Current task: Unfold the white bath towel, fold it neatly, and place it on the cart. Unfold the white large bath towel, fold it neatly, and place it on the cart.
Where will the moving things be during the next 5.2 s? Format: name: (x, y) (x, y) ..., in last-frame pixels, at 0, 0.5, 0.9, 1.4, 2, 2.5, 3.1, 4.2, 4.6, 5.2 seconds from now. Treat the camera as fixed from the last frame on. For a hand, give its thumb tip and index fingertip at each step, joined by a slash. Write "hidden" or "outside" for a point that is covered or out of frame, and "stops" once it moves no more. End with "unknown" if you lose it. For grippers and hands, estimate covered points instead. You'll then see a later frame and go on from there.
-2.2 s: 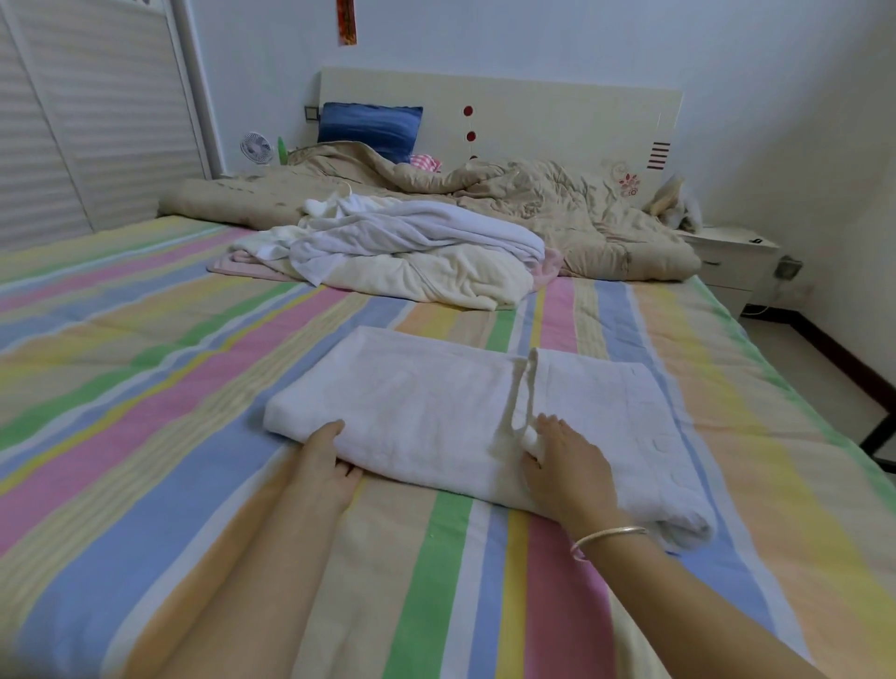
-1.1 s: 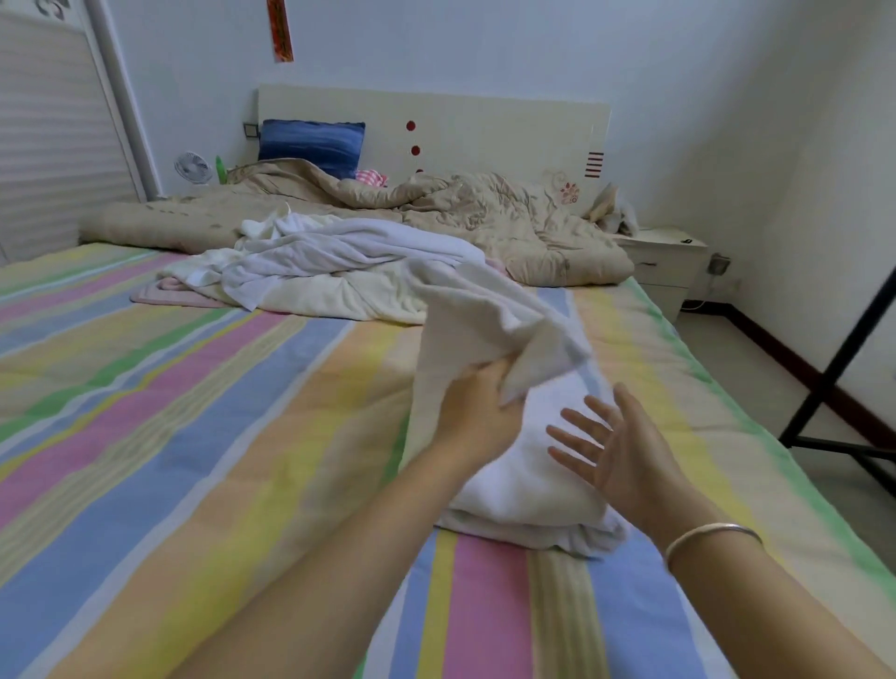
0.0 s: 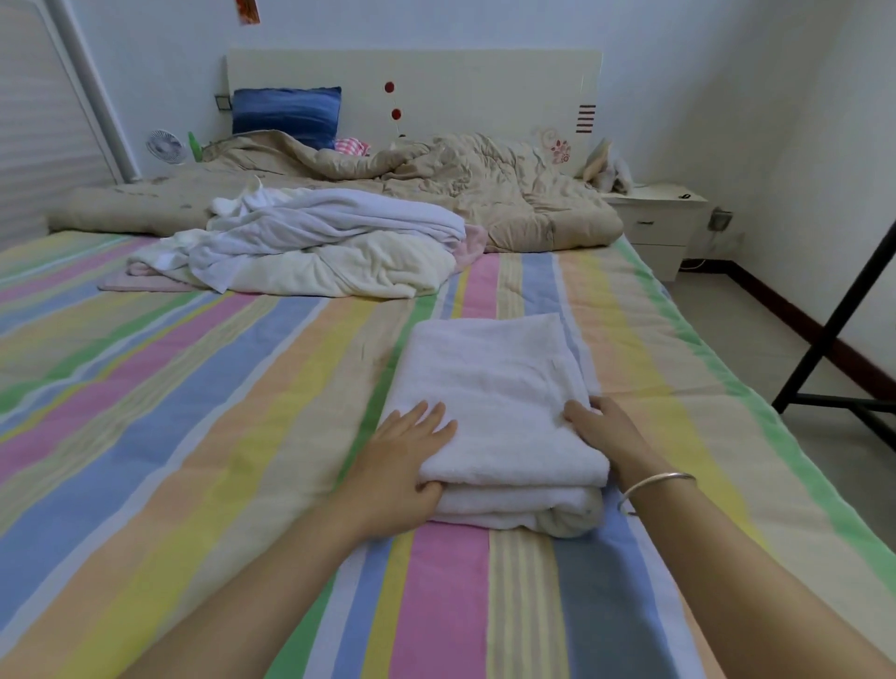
white bath towel: (497, 413) (462, 442) (191, 563) outside (9, 621) outside hidden hidden hidden hidden
left hand: (438, 477)/(459, 418) (403, 434)/(381, 440) (177, 422)/(169, 413) outside outside/(16, 609) outside unknown
right hand: (561, 405)/(572, 406) (529, 436)/(545, 464) (281, 549)/(288, 542) outside (260, 530)/(344, 502) outside/(14, 507) outside outside outside (281, 437)/(306, 392)

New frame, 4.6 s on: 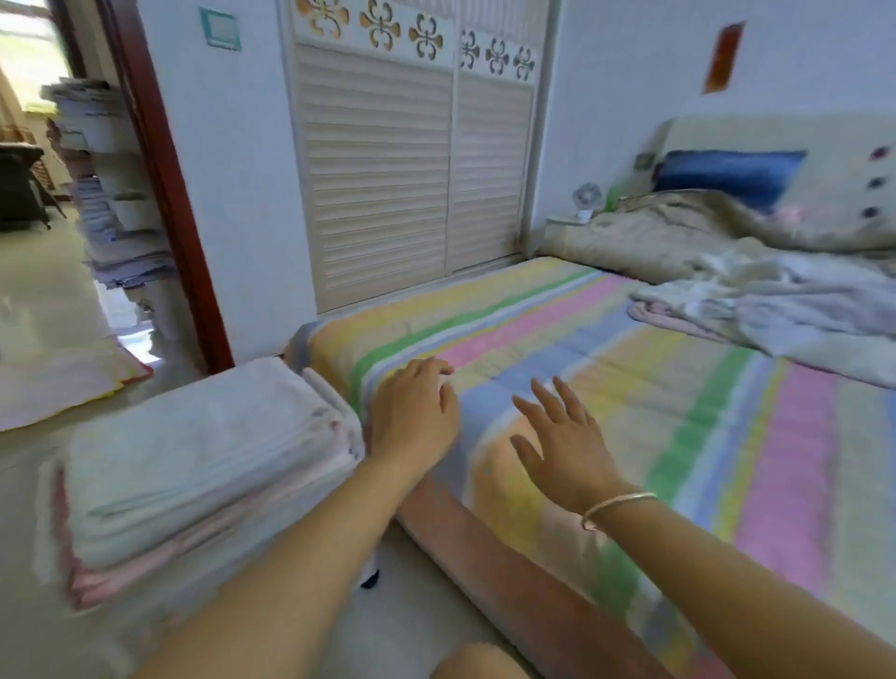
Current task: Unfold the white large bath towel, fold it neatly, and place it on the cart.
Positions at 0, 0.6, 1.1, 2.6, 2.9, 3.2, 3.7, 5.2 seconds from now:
large white bath towel: (812, 305) (812, 305) (812, 305) outside outside outside outside outside
left hand: (444, 381)/(450, 366) outside (847, 420)/(841, 410) (856, 430)/(832, 427) (812, 441)/(816, 470) (681, 369)/(665, 381) outside outside
right hand: (512, 435)/(516, 411) outside outside outside (890, 482)/outside outside outside unknown

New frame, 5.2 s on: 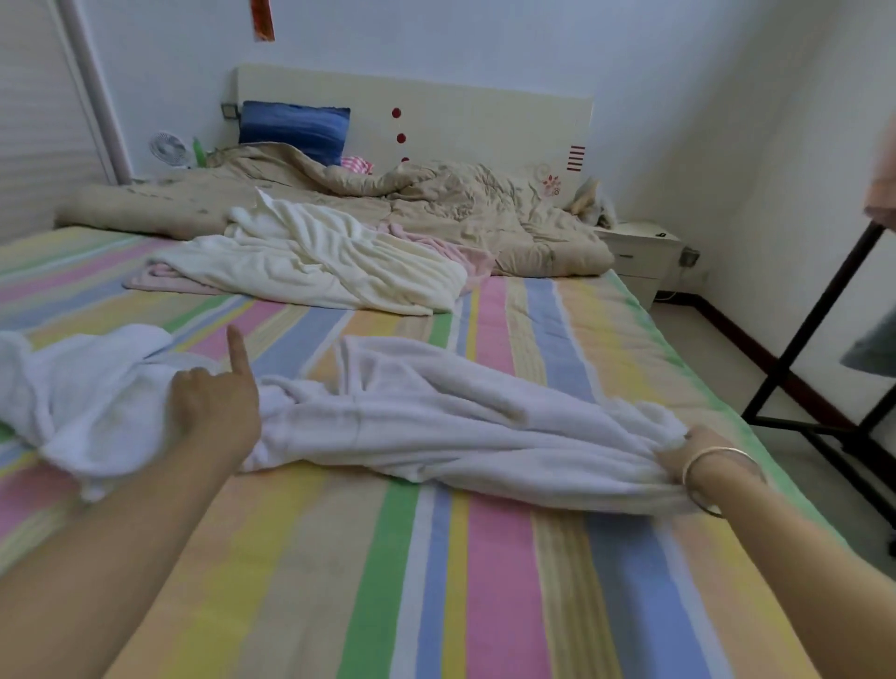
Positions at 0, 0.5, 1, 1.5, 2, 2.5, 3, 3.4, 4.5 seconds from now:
large white bath towel: (343, 420) (363, 439) (391, 447) (453, 527) (409, 475) (523, 358) (527, 401) (516, 436) (531, 493)
left hand: (255, 398)/(241, 312) (484, 530)/(499, 495) (472, 481)/(476, 487) (418, 465)/(413, 488) (378, 434)/(377, 434) (505, 261)/(514, 237) (514, 355)/(512, 347) (511, 454)/(523, 434) (434, 526)/(448, 519)
right hand: (651, 447)/(679, 445) (687, 523)/(672, 499) (707, 545)/(707, 561) (617, 498)/(613, 509) (465, 420)/(467, 413) (649, 296)/(678, 310) (646, 366)/(663, 357) (739, 440)/(740, 464) outside

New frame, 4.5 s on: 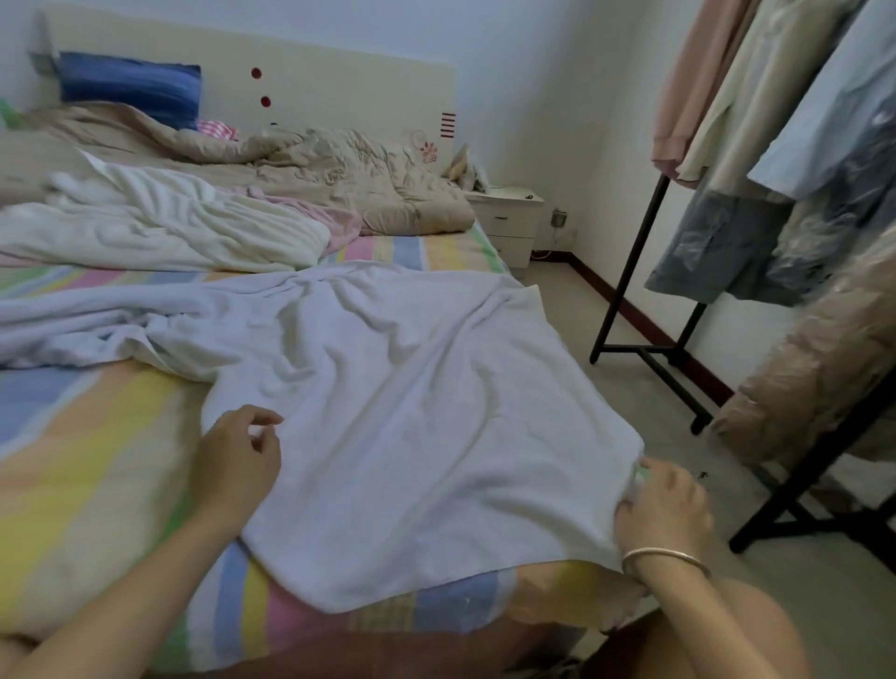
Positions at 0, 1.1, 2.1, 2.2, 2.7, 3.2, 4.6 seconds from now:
large white bath towel: (364, 399) (330, 347) (185, 354) (184, 358) (191, 378) (157, 397) (245, 429)
left hand: (265, 430)/(277, 423) (46, 337)/(39, 342) outside outside outside (193, 526)/(204, 516) (320, 499)/(322, 517)
right hand: (634, 503)/(643, 466) (165, 377)/(181, 329) (83, 419)/(86, 414) (94, 431)/(81, 426) outside/(0, 473) (374, 494)/(385, 489) (601, 536)/(604, 568)

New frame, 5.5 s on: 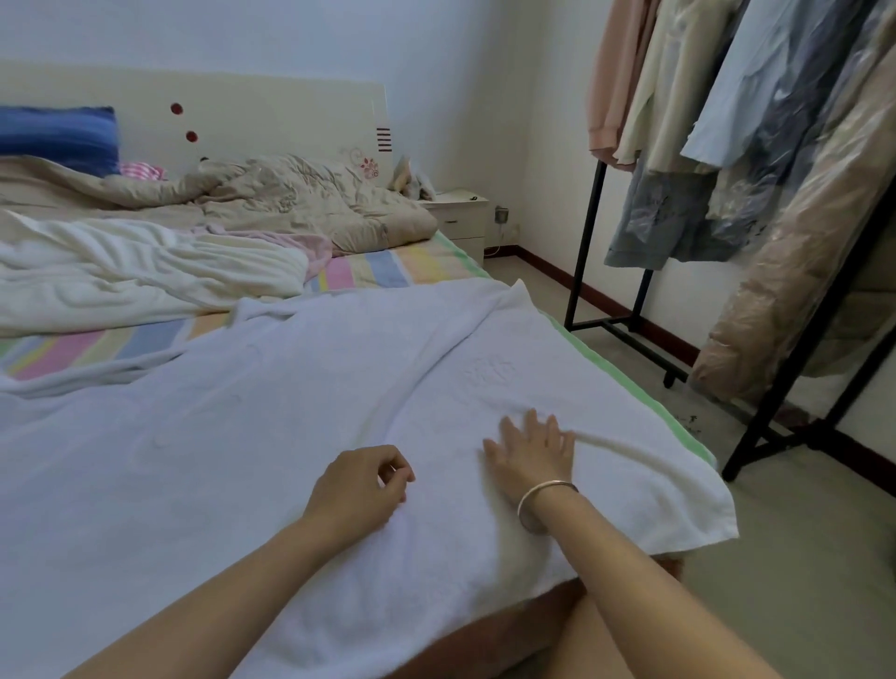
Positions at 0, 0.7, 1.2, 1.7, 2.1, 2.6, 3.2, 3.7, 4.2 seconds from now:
large white bath towel: (294, 448) (352, 373) (403, 348) (395, 342) (368, 343) (377, 341) (357, 346) (288, 377) (217, 415)
left hand: (398, 470)/(410, 483) (284, 337)/(290, 335) (354, 300)/(356, 295) (309, 307)/(311, 304) (296, 313)/(261, 299) (300, 313)/(263, 296) (307, 317)/(297, 302) (229, 353)/(211, 344) outside
right hand: (490, 436)/(507, 413) (427, 329)/(428, 314) (468, 286)/(461, 290) (470, 276)/(466, 277) (424, 275)/(421, 274) (457, 269)/(455, 268) (386, 305)/(388, 293) (297, 360)/(305, 339) (77, 431)/(101, 398)

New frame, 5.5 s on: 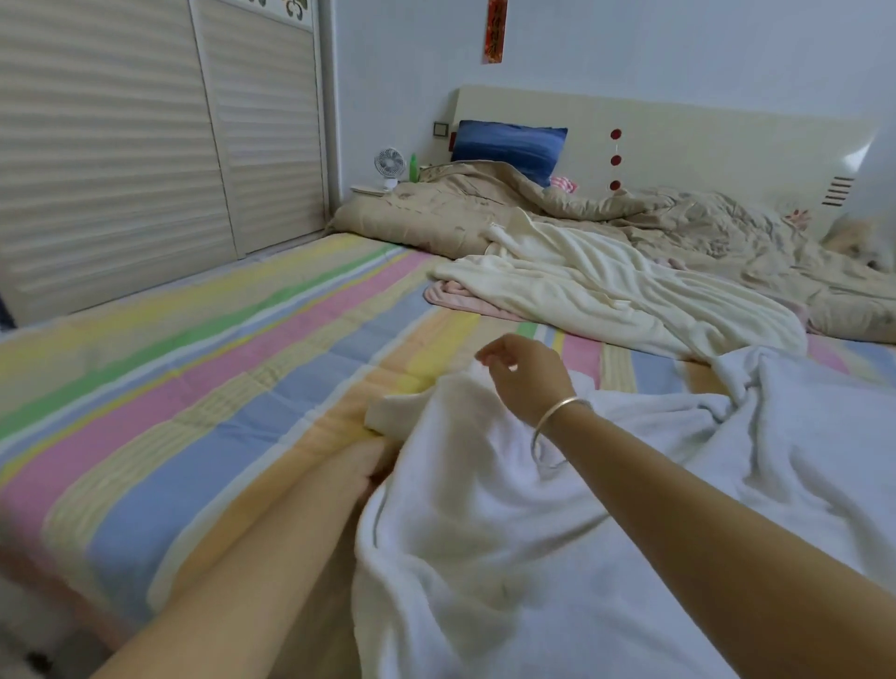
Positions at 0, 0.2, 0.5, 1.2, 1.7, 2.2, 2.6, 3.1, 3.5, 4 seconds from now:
large white bath towel: (644, 496) (617, 490) (553, 475) (479, 464) (463, 464) (357, 397) (425, 419) (395, 417) (371, 423) (376, 418)
right hand: (497, 355)/(477, 352) (467, 381)/(468, 320) (449, 391)/(471, 367) (376, 351)/(373, 349) (376, 372)/(377, 387) (310, 216)/(313, 210) (331, 366)/(327, 334) (367, 303)/(379, 302) (321, 347)/(349, 341) (170, 461)/(190, 441)

